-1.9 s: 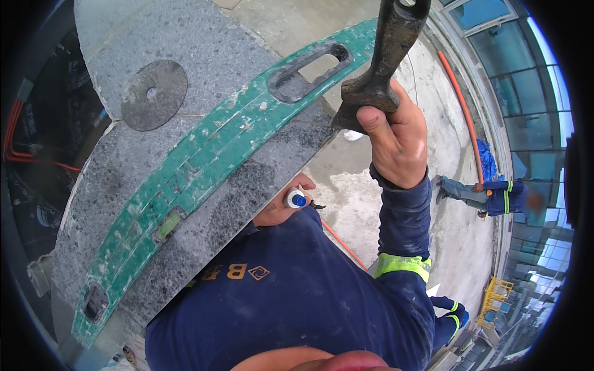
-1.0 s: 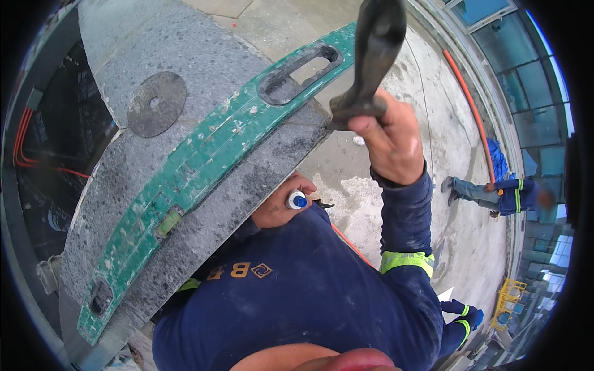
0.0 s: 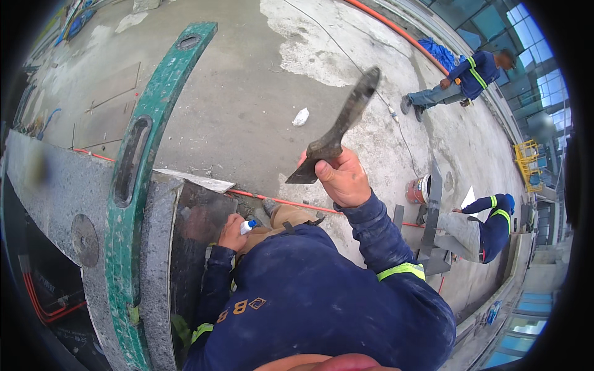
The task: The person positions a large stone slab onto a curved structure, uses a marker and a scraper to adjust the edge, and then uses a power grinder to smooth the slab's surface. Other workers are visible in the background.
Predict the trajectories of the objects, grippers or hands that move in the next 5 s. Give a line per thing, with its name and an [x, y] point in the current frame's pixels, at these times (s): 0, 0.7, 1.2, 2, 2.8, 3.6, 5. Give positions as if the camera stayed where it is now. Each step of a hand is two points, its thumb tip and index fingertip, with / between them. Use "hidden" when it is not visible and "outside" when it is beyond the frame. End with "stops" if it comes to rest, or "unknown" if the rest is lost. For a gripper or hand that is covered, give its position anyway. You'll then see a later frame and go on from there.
dark-handled metal scraper: [332, 139] [343, 229] [322, 255] outside outside outside [340, 268]
white marker with blue cap: [247, 226] [256, 291] [323, 338] [365, 324] [336, 365] [345, 353] hidden
left hand: [250, 231]/[246, 224] [263, 293]/[254, 293] [327, 334]/[325, 337] [366, 322]/[366, 321] [338, 362]/[335, 363] [344, 351]/[344, 349] outside
right hand: [316, 163]/[304, 152] [339, 220]/[328, 225] [323, 262]/[311, 262] outside outside outside [337, 272]/[338, 269]

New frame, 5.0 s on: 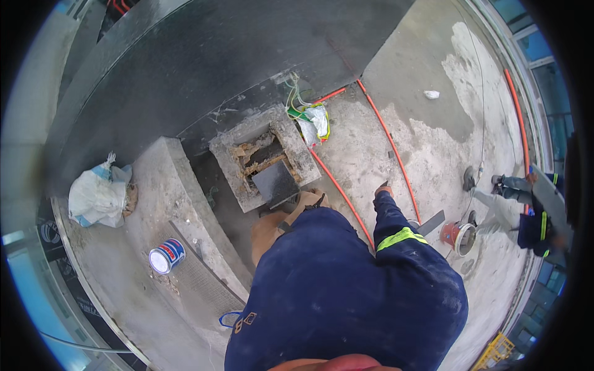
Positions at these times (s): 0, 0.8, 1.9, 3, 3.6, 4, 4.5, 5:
dark-handled metal scraper: [385, 185] [381, 165] [363, 71] [353, 83] [356, 86] [373, 70] [412, 75] [368, 160]
white marker with blue cap: hidden [244, 216] outside hidden hidden outside [419, 25] [335, 157]
left hand: [260, 272]/[260, 271] [249, 212]/[247, 209] outside outside outside outside [413, 36]/[408, 31] [341, 142]/[332, 147]
right hand: [380, 186]/[382, 187] [379, 162]/[383, 155] [362, 66]/[358, 69] [358, 76]/[353, 77] [360, 79]/[355, 80] [377, 66]/[368, 65] [422, 76]/[406, 69] [375, 147]/[352, 145]

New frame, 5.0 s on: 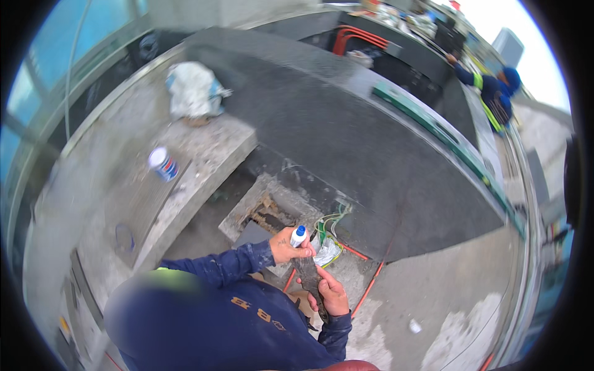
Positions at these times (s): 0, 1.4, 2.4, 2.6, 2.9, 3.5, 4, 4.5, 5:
dark-handled metal scraper: [311, 281] [231, 275] [120, 365] outside outside outside outside outside outside
white marker with blue cap: [298, 237] [155, 282] [112, 258] stops
left hand: [311, 253]/[304, 248] [162, 277]/[158, 278] [118, 365]/[119, 361] outside outside outside outside outside outside
right hand: [324, 278]/[315, 265] [229, 278]/[220, 260] [112, 349]/[111, 348] [109, 359]/[111, 359] [92, 344]/[92, 339] [102, 360]/[103, 357] outside outside outside

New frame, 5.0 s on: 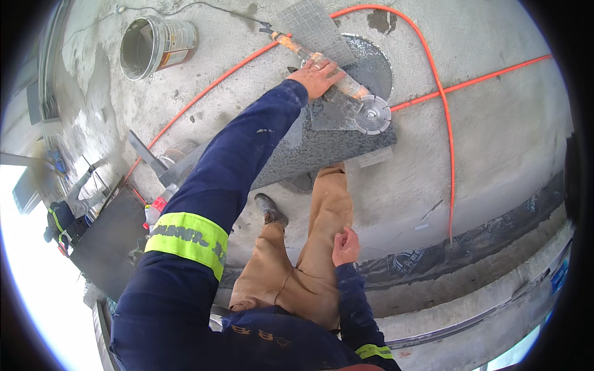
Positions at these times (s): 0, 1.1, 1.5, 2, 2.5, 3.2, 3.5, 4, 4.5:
dark-handled metal scraper: [295, 71] [358, 59] [288, 88] [288, 108] [271, 134] [125, 150] [121, 209] [148, 234] [154, 234]
orange and grey angle grinder: [345, 85] [393, 134] [367, 96] [347, 89] [325, 106] [51, 120] [57, 184] [117, 220] [124, 220]
left hand: [317, 83]/[340, 72] [360, 99]/[347, 87] [308, 112]/[292, 110] [274, 133]/[268, 120] [258, 157]/[254, 124] [132, 159]/[132, 150] [127, 216]/[134, 219] [151, 239]/[158, 244] [157, 239]/[164, 244]
right hand: [338, 234]/[345, 227] [402, 133]/[378, 91] [403, 81]/[372, 63] [343, 73]/[337, 73] [338, 88]/[347, 84] [49, 114]/[55, 32] [85, 173]/[57, 149] [142, 207]/[115, 195] [151, 210]/[124, 196]

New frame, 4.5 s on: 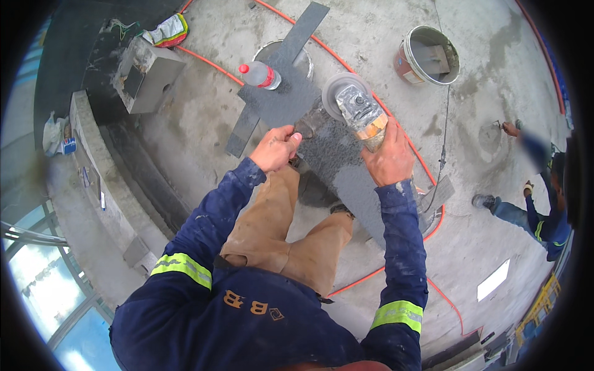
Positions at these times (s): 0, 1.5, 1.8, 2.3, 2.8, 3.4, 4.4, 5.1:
orange and grey angle grinder: [364, 116] [353, 121] [346, 127] [350, 124] [348, 130] [356, 128] [360, 117] [362, 117]
left hand: [299, 136]/[293, 147] [291, 139]/[283, 147] [290, 137]/[281, 147] [290, 141]/[280, 151] [292, 143]/[282, 149] [293, 142]/[284, 151] [311, 134]/[306, 141] [313, 138]/[308, 145]
right hand: [368, 149]/[389, 117] [358, 153]/[377, 121] [354, 158]/[371, 126] [357, 155]/[374, 124] [357, 159]/[375, 129] [363, 157]/[381, 129] [363, 146]/[385, 122] [364, 147]/[386, 122]

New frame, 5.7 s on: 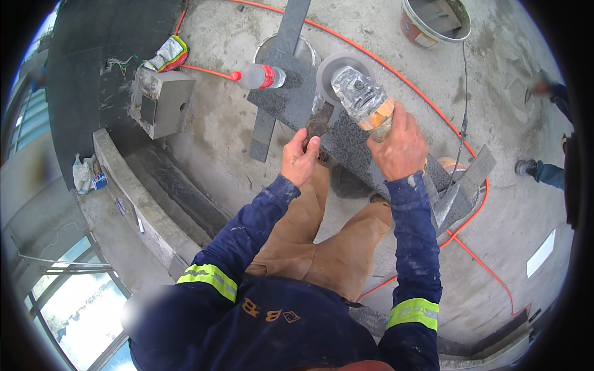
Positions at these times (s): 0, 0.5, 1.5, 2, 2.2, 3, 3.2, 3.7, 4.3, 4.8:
dark-handled metal scraper: [317, 123] [314, 125] [312, 126] [316, 127] [317, 128] [320, 130] [321, 128] [324, 130] [329, 136] [330, 139]
orange and grey angle grinder: [366, 102] [367, 101] [380, 112] [379, 119] [379, 119] [385, 121] [377, 131] stops
left hand: [316, 137]/[312, 143] [313, 138]/[310, 145] [308, 139]/[302, 149] [312, 138]/[306, 149] [313, 139]/[307, 150] [315, 140]/[316, 148] [317, 140]/[312, 150] [320, 139]/[320, 147] [325, 144]/[318, 157] [325, 147]/[316, 160]
right hand: [376, 137]/[397, 101] [375, 136]/[395, 102] [388, 149]/[406, 113] [391, 149]/[408, 115] [391, 151]/[407, 117] [394, 155]/[411, 122] [391, 160]/[405, 125] stops

